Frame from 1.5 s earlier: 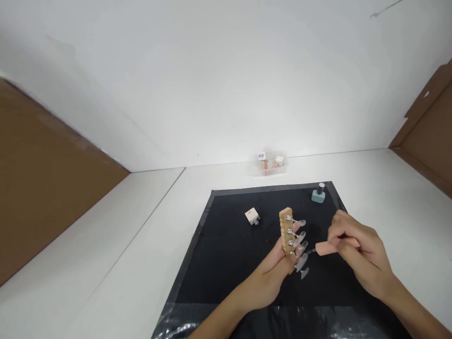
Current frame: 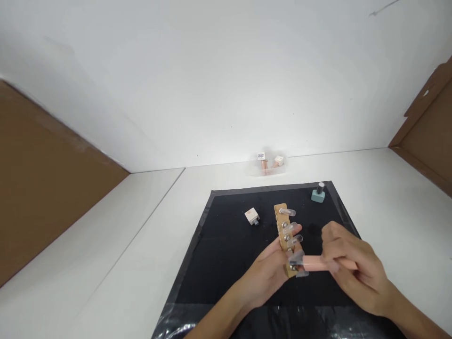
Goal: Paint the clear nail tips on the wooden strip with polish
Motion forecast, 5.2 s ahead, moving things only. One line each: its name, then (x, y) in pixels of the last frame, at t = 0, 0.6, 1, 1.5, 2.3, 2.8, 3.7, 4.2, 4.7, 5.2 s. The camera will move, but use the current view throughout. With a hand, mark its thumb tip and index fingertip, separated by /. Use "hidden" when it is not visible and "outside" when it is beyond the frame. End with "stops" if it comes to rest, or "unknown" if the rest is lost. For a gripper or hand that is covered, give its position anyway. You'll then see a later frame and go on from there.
wooden strip with clear nail tips: (287, 240) (286, 240) (287, 239) (287, 240) (287, 242) (284, 239) (253, 213) (280, 250) (288, 252) (288, 252)
peach polish brush cap: (325, 264) (321, 263) (317, 266) (319, 260) (323, 257) (337, 236) (321, 224) (326, 217) stops
left hand: (299, 254)/(301, 229) (295, 251)/(301, 229) (295, 246)/(304, 230) (294, 248)/(303, 230) (295, 253)/(303, 233) (283, 251)/(295, 239) (257, 217)/(263, 215) (288, 257)/(290, 258) (279, 251)/(284, 245) (247, 234)/(251, 207)
right hand: (329, 252)/(330, 271) (328, 257)/(323, 275) (326, 263)/(314, 274) (329, 259)/(320, 272) (331, 251)/(327, 270) (344, 227)/(342, 244) (325, 214)/(322, 226) (330, 205)/(328, 215) stops

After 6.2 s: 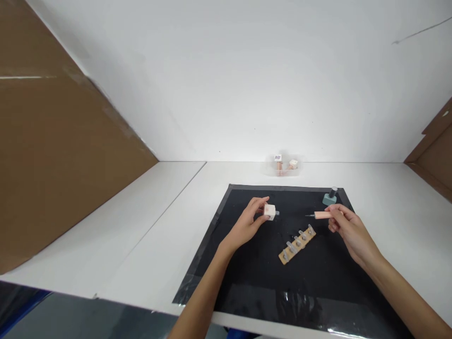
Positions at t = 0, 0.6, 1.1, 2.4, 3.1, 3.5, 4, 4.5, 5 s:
peach polish brush cap: (326, 215) (313, 227) (308, 237) (301, 241) (299, 240) (298, 240) (304, 236) (307, 230) (310, 224)
white square polish bottle: (270, 212) (272, 216) (274, 219) (274, 219) (274, 221) (274, 221) (274, 221) (274, 221) (267, 216)
left hand: (267, 215)/(271, 198) (264, 210)/(272, 203) (268, 211)/(276, 206) (269, 211)/(276, 205) (271, 214)/(276, 207) (272, 214)/(276, 207) (271, 215)/(276, 208) (270, 215)/(276, 208) (262, 209)/(269, 202)
right hand: (328, 204)/(326, 213) (315, 228)/(315, 226) (316, 240)/(307, 236) (314, 242)/(299, 247) (310, 243)/(298, 249) (311, 243)/(296, 247) (310, 240)/(301, 237) (312, 232)/(306, 230) (316, 227)/(311, 224)

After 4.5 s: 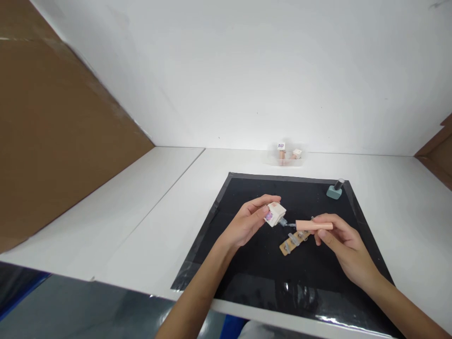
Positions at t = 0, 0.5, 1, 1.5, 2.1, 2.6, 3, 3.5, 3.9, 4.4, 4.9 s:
wooden strip with clear nail tips: (298, 237) (298, 237) (298, 237) (298, 237) (298, 237) (298, 237) (298, 237) (298, 237) (298, 237) (298, 237) (299, 225)
peach polish brush cap: (313, 225) (317, 219) (312, 227) (311, 229) (310, 224) (315, 219) (316, 219) (324, 218) (340, 208) (347, 207) (351, 201)
left hand: (271, 207)/(279, 200) (263, 200)/(270, 193) (267, 202)/(275, 195) (269, 206)/(277, 198) (269, 208)/(277, 198) (263, 202)/(270, 194) (274, 206)/(272, 196) (275, 212)/(273, 198) (270, 223)/(272, 201) (290, 263)/(288, 229) (293, 244)/(278, 212)
right hand: (319, 229)/(312, 225) (325, 223)/(318, 219) (322, 233)/(310, 232) (319, 234)/(306, 233) (315, 226)/(309, 223) (320, 222)/(315, 219) (323, 223)/(318, 220) (328, 221)/(325, 218) (343, 212)/(340, 206) (347, 202)/(342, 205) (351, 206)/(338, 191)

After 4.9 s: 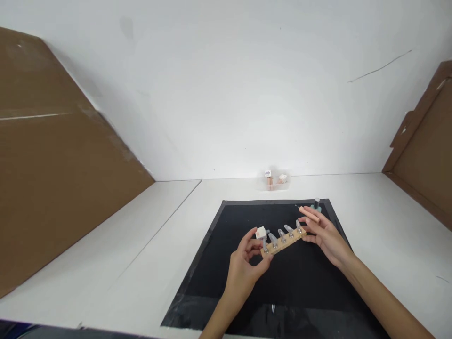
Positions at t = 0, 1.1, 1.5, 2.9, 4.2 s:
wooden strip with clear nail tips: (283, 242) (282, 237) (294, 252) (296, 257) (297, 258)
peach polish brush cap: (309, 215) (320, 206) (309, 224) (305, 225) (310, 223)
left hand: (269, 255)/(258, 230) (284, 224)/(279, 228) (293, 236)/(287, 240) (293, 240)/(290, 243) (293, 240)/(291, 243)
right hand: (306, 218)/(302, 208) (321, 206)/(315, 210) (310, 221)/(303, 227) (303, 225)/(300, 232) (309, 222)/(306, 233)

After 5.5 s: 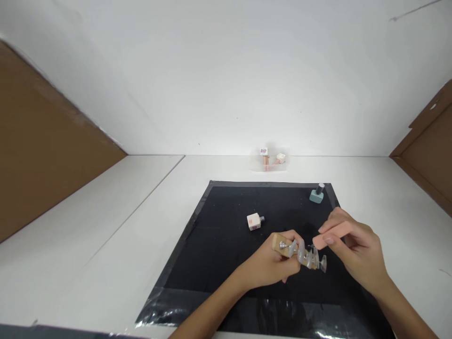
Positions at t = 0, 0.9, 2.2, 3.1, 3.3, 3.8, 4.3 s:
peach polish brush cap: (331, 235) (329, 229) (326, 232) (322, 237) (321, 238) (323, 241) (339, 243)
left hand: (297, 267)/(300, 257) (295, 267)/(299, 257) (309, 257)/(298, 251) (302, 252)/(292, 247) (301, 252)/(294, 247) (301, 248)/(293, 246) (310, 260)/(297, 252)
right hand: (321, 235)/(325, 250) (319, 226)/(324, 243) (323, 225)/(318, 236) (319, 236)/(311, 238) (316, 236)/(311, 239) (316, 242)/(313, 241) (334, 233)/(331, 246)

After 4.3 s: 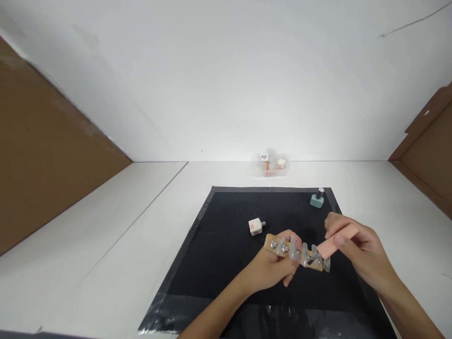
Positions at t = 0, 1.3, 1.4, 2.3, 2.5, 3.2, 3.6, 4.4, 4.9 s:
wooden strip with clear nail tips: (297, 254) (302, 259) (301, 259) (301, 261) (301, 261) (302, 264) (304, 264) (305, 266) (309, 268)
left hand: (309, 260)/(297, 254) (302, 272)/(303, 263) (300, 272)/(303, 263) (310, 260)/(301, 258) (308, 256)/(301, 257) (310, 257)/(300, 257) (311, 258)/(301, 256) (314, 260)/(302, 257) (319, 264)/(307, 261)
right hand: (331, 233)/(329, 246) (319, 234)/(334, 253) (323, 231)/(335, 250) (323, 224)/(331, 241) (332, 230)/(331, 242) (324, 233)/(328, 242) (334, 236)/(332, 243) (333, 233)/(336, 245) (332, 233)/(341, 252)

